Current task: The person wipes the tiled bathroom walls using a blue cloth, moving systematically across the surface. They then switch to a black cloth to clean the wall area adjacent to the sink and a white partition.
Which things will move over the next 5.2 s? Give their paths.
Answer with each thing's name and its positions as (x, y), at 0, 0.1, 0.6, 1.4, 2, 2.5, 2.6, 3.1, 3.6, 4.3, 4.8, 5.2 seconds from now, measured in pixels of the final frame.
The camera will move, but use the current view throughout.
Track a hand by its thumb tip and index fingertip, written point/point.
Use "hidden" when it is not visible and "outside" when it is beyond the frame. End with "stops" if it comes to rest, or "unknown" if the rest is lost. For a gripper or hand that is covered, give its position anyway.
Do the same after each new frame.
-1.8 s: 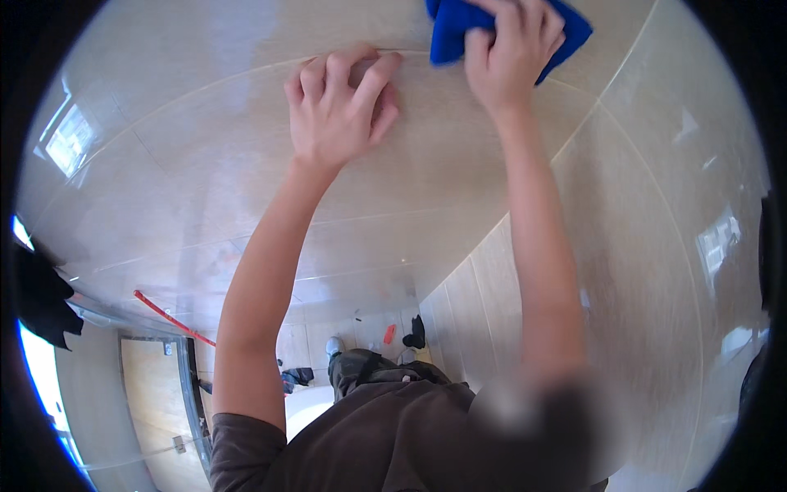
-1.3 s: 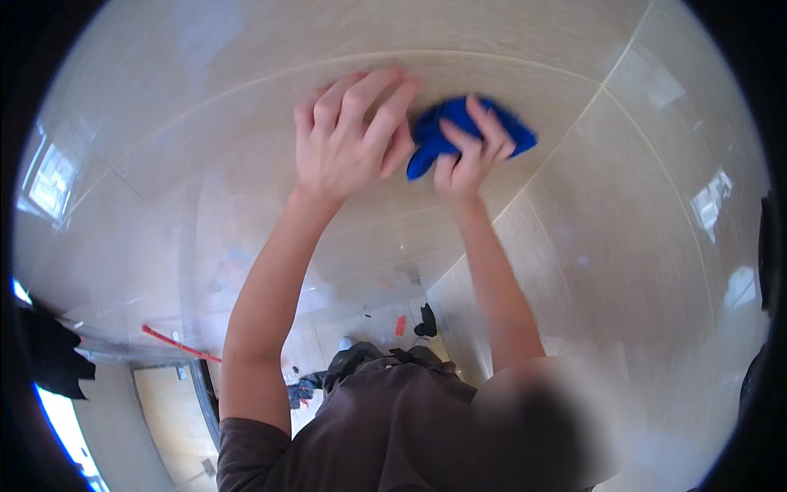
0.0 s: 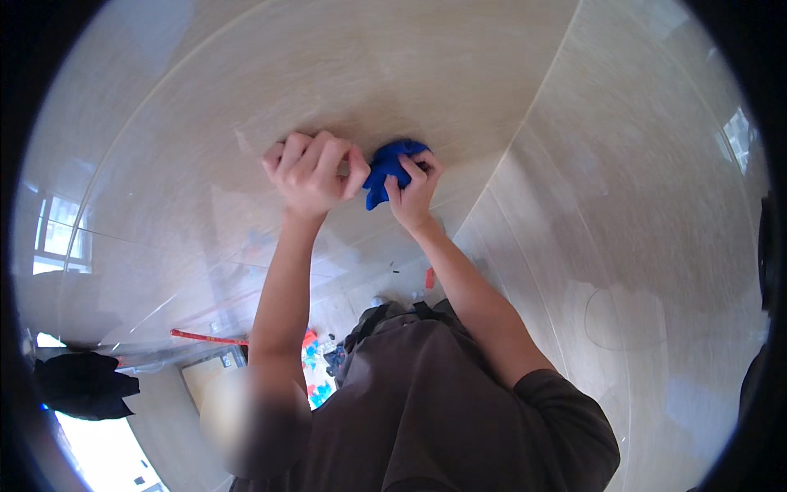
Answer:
blue cloth: (393, 169) (393, 146) (384, 179) (417, 198) (415, 203) (424, 144) (404, 176) (433, 45) outside outside (571, 10) (534, 29)
left hand: (348, 147)/(344, 158) (351, 152)/(349, 163) (359, 173)/(353, 184) (385, 175)/(383, 178) (385, 193)/(379, 195) (384, 205)/(382, 208) (381, 208)/(379, 212) (380, 127)/(384, 123) (516, 62)/outside (537, 31)/outside (563, 47)/outside (475, 4)/outside
right hand: (384, 171)/(398, 149) (382, 153)/(396, 130) (368, 188)/(379, 167) (421, 196)/(433, 198) (428, 199)/(428, 208) (410, 157)/(440, 137) (393, 185)/(414, 162) (410, 67)/(404, 29) (457, 27)/outside outside outside (495, 15)/outside

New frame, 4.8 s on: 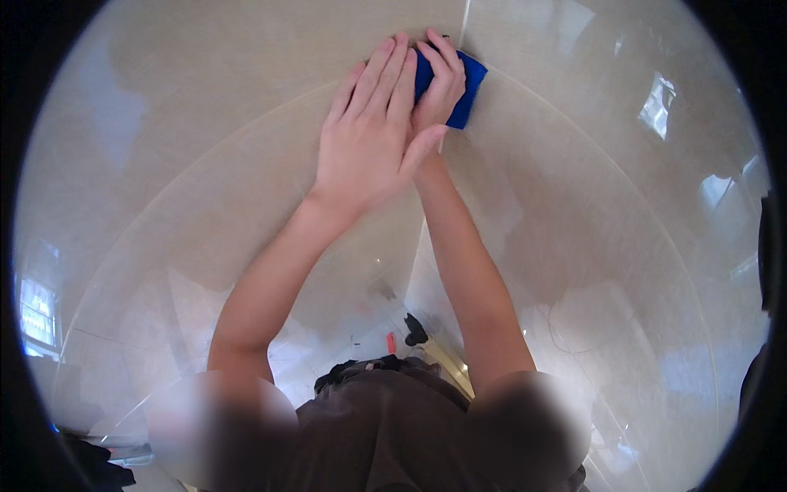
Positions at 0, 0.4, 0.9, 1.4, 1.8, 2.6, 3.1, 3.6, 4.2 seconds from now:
blue cloth: (445, 84) (416, 114) (414, 127) (401, 109) (414, 210) (411, 224) (407, 231) (421, 89) (408, 240)
left hand: (435, 128)/(411, 58) (357, 118)/(357, 56) (344, 110)/(329, 51) (385, 121)/(371, 61) (391, 202)/(408, 173) (368, 202)/(400, 185) (367, 209)/(395, 193) (374, 202)/(393, 190) (371, 197)/(379, 198)
right hand: (398, 76)/(418, 49) (382, 110)/(410, 73) (385, 133)/(406, 94) (433, 34)/outside (408, 205)/(426, 186) (411, 217)/(424, 211) (403, 226)/(421, 220) (405, 80)/(425, 49) (405, 239)/(419, 228)

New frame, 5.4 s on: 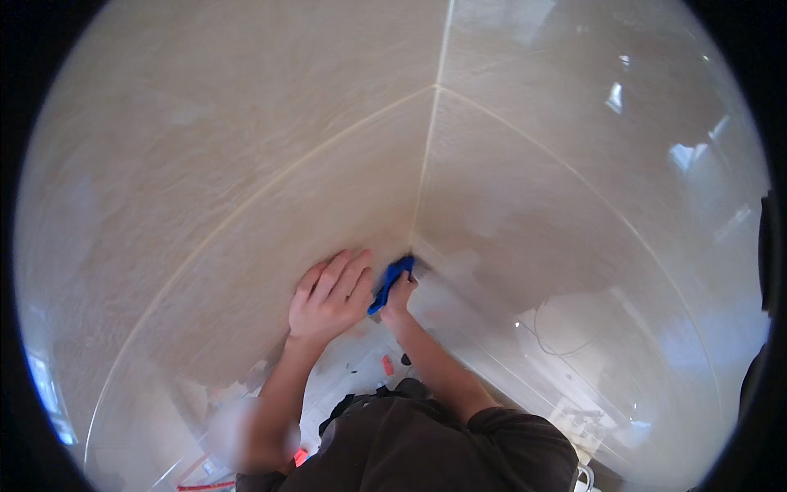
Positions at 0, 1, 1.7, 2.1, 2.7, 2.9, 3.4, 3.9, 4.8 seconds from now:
blue cloth: (392, 280) (410, 338) (513, 136) (531, 156) (555, 43) (559, 73) (546, 108) (578, 147) (561, 179)
left hand: (359, 279)/(363, 275) (408, 326)/(402, 313) (541, 150)/(508, 90) (566, 188)/(547, 120) (601, 67)/outside (601, 103)/(586, 20) (588, 130)/(571, 51) (607, 194)/(630, 135) (584, 217)/(609, 172)
right hand: (403, 268)/(404, 271) (409, 330)/(409, 324) (664, 254)/(682, 220) (653, 225)/(684, 188) (635, 245)/(670, 207) (636, 242)/(671, 205) (649, 234)/(668, 183) (652, 230)/(669, 182) (659, 239)/(672, 187)

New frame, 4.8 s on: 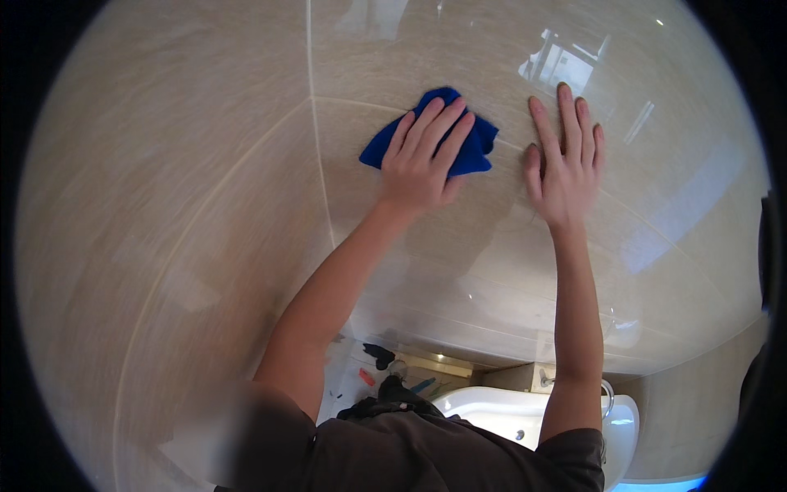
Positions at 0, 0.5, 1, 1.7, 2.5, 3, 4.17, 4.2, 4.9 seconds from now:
blue cloth: (433, 135) (389, 48) (371, 164) (368, 230) (427, 134) (475, 22) (487, 70) (489, 63) (454, 203)
left hand: (465, 158)/(470, 113) (436, 51)/outside (398, 174)/(371, 138) (392, 238)/(372, 215) (457, 150)/(449, 108) (524, 41)/outside (522, 111)/(547, 63) (526, 98)/(548, 46) (478, 228)/(487, 201)
right hand: (540, 148)/(531, 102) (542, 148)/(536, 104) (536, 148)/(536, 104) (479, 220)/(473, 186) (520, 177)/(525, 136) (556, 157)/(564, 109) (573, 169)/(589, 130) (573, 170)/(588, 132) (550, 193)/(578, 159)

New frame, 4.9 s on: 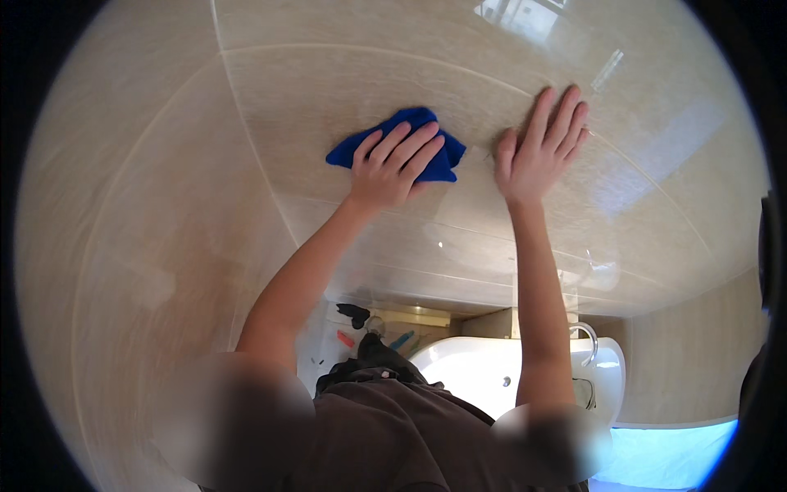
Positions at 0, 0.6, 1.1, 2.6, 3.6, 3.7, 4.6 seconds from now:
blue cloth: (401, 145) (387, 218) (419, 142) (618, 26) (565, 77) (589, 60) (507, 117)
left hand: (432, 171)/(439, 139) (404, 228)/(414, 217) (432, 162)/(457, 143) (486, 7)/outside (480, 33)/outside (474, 35)/outside (465, 47)/(482, 1)
right hand: (513, 127)/(544, 89) (489, 169)/(517, 132) (488, 158)/(510, 120) (604, 28)/(620, 1) (538, 92)/(530, 68) (564, 61)/(570, 36) (471, 119)/(475, 98)

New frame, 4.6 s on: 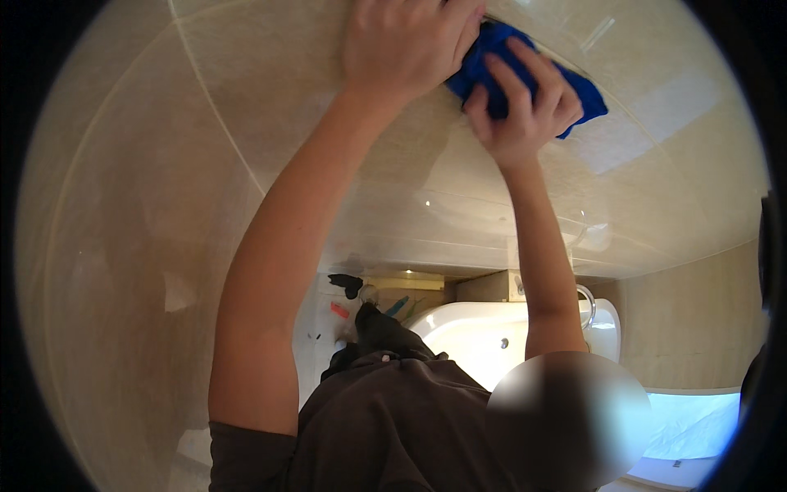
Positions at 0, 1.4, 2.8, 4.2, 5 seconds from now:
blue cloth: (519, 81) (530, 95) (641, 51) (596, 76) (428, 195)
left hand: outside (456, 10)/outside (554, 30)/outside (553, 28)/outside (539, 45)/outside
right hand: (475, 81)/(483, 58) (516, 121)/(491, 110) (608, 40)/(623, 18) (568, 70)/(574, 50) (416, 204)/(401, 196)

